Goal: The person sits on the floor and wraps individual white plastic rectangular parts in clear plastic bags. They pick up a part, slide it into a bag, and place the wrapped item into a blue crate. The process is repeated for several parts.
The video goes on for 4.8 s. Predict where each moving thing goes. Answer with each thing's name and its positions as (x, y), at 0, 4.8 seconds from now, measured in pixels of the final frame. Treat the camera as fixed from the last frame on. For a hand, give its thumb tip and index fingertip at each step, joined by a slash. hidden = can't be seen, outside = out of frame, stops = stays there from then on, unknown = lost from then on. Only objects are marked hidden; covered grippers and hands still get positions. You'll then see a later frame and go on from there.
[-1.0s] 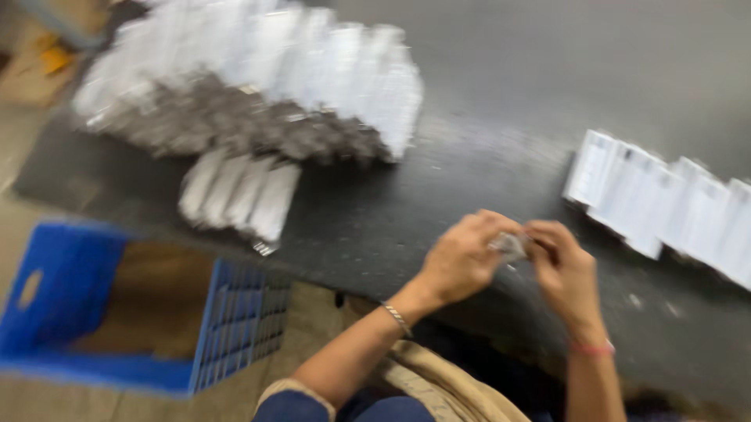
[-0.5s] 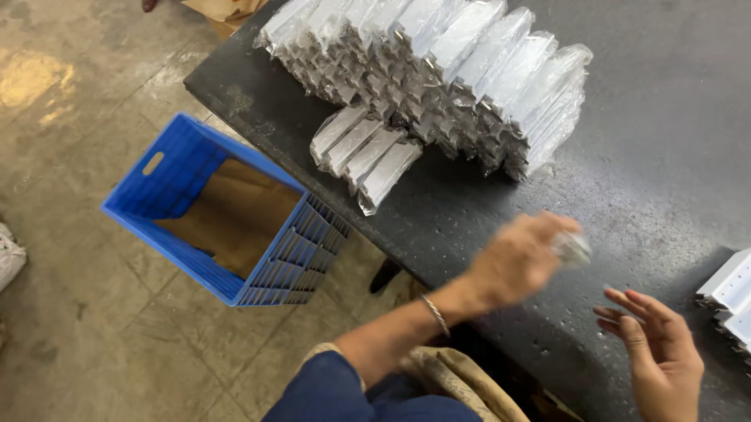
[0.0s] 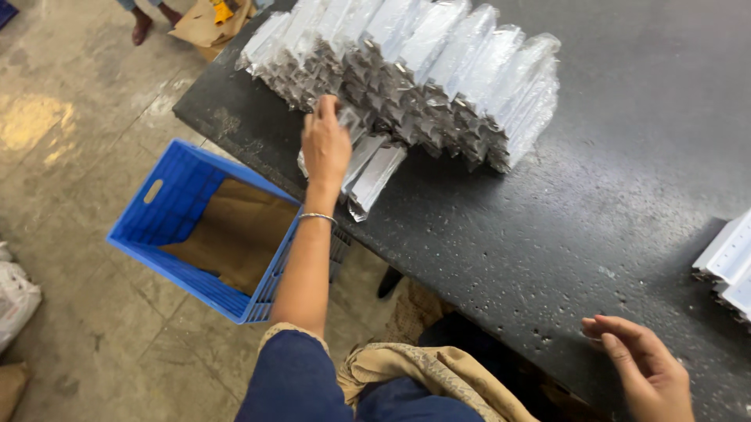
right hand: (611, 340)/(602, 323) outside

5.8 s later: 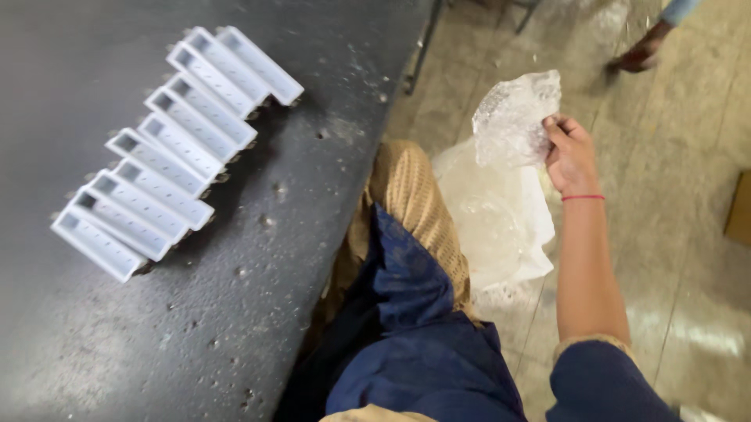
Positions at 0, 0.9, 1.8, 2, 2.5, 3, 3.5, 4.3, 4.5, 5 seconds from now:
clear plastic bag: (514, 120) (220, 282) hidden hidden hidden hidden hidden hidden hidden hidden
clear plastic bag: hidden hidden hidden hidden hidden hidden (490, 204) (258, 278) (234, 303) (248, 351)
left hand: (130, 382)/(99, 377) (169, 318)/(176, 308) (172, 364)/(168, 365) (164, 366)/(162, 363) (156, 368)/(155, 364) (162, 367)/(158, 366) (175, 364)/(174, 364) (209, 318)/(151, 313) (128, 359)/(126, 353) (140, 339)/(154, 332)
right hand: (546, 120)/(550, 116) (211, 231)/(212, 219) (458, 208)/(465, 205) (447, 232)/(446, 231) (429, 223)/(435, 222) (426, 179)/(431, 181) (510, 201)/(497, 186) (286, 222)/(270, 224) (256, 247)/(241, 247) (205, 288)/(218, 292)

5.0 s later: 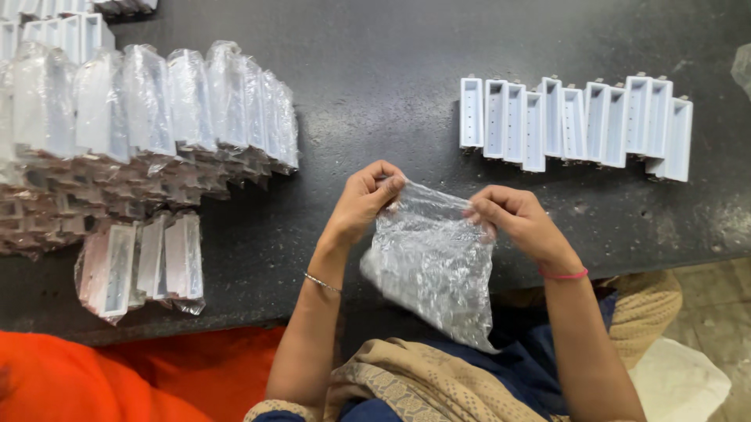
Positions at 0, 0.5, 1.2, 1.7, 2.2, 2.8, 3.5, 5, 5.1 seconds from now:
clear plastic bag: (434, 260) (407, 232) (419, 257) outside hidden hidden hidden hidden hidden
clear plastic bag: hidden hidden hidden hidden hidden hidden (681, 387) outside outside
left hand: (409, 180)/(411, 185) (454, 217)/(476, 211) (382, 200)/(388, 203) (415, 196)/(405, 201) (418, 210)/(409, 207) (420, 213)/(409, 209) (438, 224)/(429, 224) (450, 220)/(447, 210) (474, 225)/(471, 212)
right hand: (474, 203)/(465, 213) (447, 259)/(437, 228) (477, 290)/(450, 251) (628, 392)/(664, 378) (545, 320)/(545, 310) (610, 359)/(618, 364) (684, 405)/(682, 402) outside outside

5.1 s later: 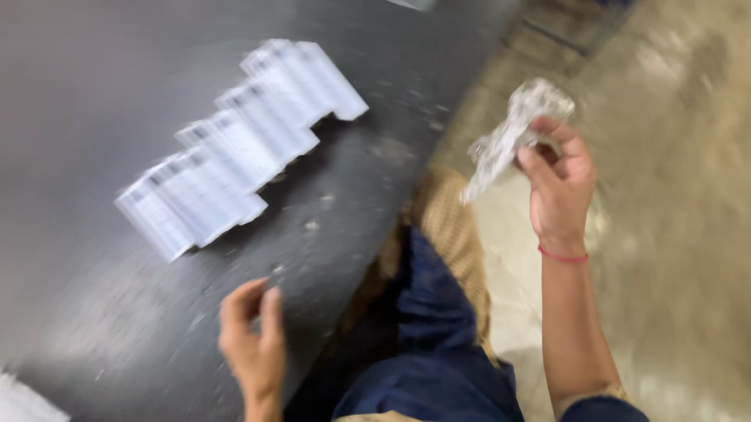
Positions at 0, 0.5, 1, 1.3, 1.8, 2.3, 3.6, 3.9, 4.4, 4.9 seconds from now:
white rectangular plastic part: (150, 225) (150, 225) (150, 225) (150, 225) (150, 225) (150, 225) (228, 322) (209, 331) (215, 304) (229, 290)
clear plastic bag: (514, 131) (186, 319) (178, 349) (179, 368) (158, 369) (121, 405) (131, 376) (156, 362) (192, 323) (204, 308)
left hand: (272, 291)/(261, 283) (178, 326)/(183, 320) (159, 370)/(167, 364) (147, 358)/(118, 360) (89, 406)/(75, 410) (190, 378)/(151, 376) (187, 360)/(177, 357) (223, 354)/(212, 347) (238, 360)/(228, 357) (256, 348)/(248, 351)
right hand: (525, 152)/(538, 123) (226, 267)/(200, 239) (175, 290)/(166, 238) (179, 321)/(152, 276) (202, 302)/(192, 275) (194, 321)/(191, 296) (262, 284)/(264, 290) (262, 295)/(262, 299) (253, 313)/(243, 300) (261, 311)/(256, 294)

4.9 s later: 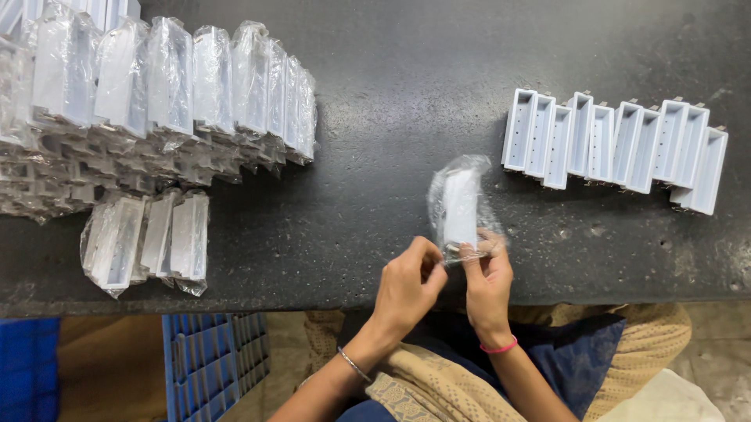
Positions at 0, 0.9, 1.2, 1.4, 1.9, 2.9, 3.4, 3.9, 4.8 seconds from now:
white rectangular plastic part: (460, 211) (409, 231) (416, 232) (423, 223) (446, 242) (430, 225) (423, 229) (422, 244) (425, 244)
clear plastic bag: (462, 209) (413, 223) (420, 223) (431, 215) (446, 239) (441, 211) (414, 217) (427, 233) (429, 236)
left hand: (443, 264)/(436, 258) (448, 251)/(450, 210) (403, 217)/(393, 182) (401, 214)/(390, 186) (466, 212)/(469, 216) (428, 200)/(418, 193) (373, 175)/(361, 157) (425, 219)/(415, 209) (442, 233)/(430, 193)
right hand: (465, 247)/(469, 233) (453, 263)/(446, 220) (450, 258)/(445, 244) (481, 229)/(475, 226) (484, 210)/(478, 211) (484, 231)/(487, 182) (441, 234)/(439, 207) (439, 243)/(434, 212) (438, 249)/(427, 214)

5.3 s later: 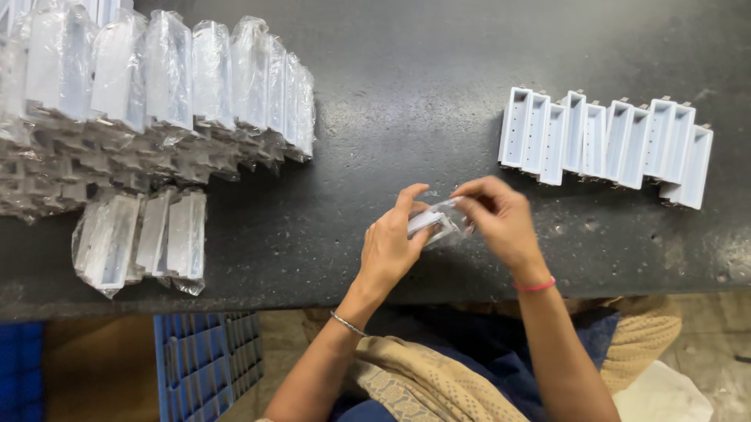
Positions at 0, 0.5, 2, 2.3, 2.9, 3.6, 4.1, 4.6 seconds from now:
white rectangular plastic part: (425, 224) (424, 216) (430, 219) (431, 218) (423, 217) (432, 211) (286, 176) (119, 239)
clear plastic bag: (434, 222) (435, 211) (431, 217) (432, 215) (424, 214) (434, 210) (288, 175) (119, 239)
left hand: (434, 228)/(425, 185) (434, 217)/(428, 192) (426, 222)/(440, 207) (426, 221)/(438, 207) (422, 223)/(416, 199) (428, 215)/(423, 199) (297, 177)/(285, 169) (143, 202)/(107, 203)
right hand: (458, 202)/(456, 194) (482, 204)/(477, 195) (447, 207)/(443, 200) (456, 197)/(443, 199) (442, 210)/(441, 200) (456, 204)/(450, 197) (448, 200)/(436, 186) (447, 209)/(439, 200)

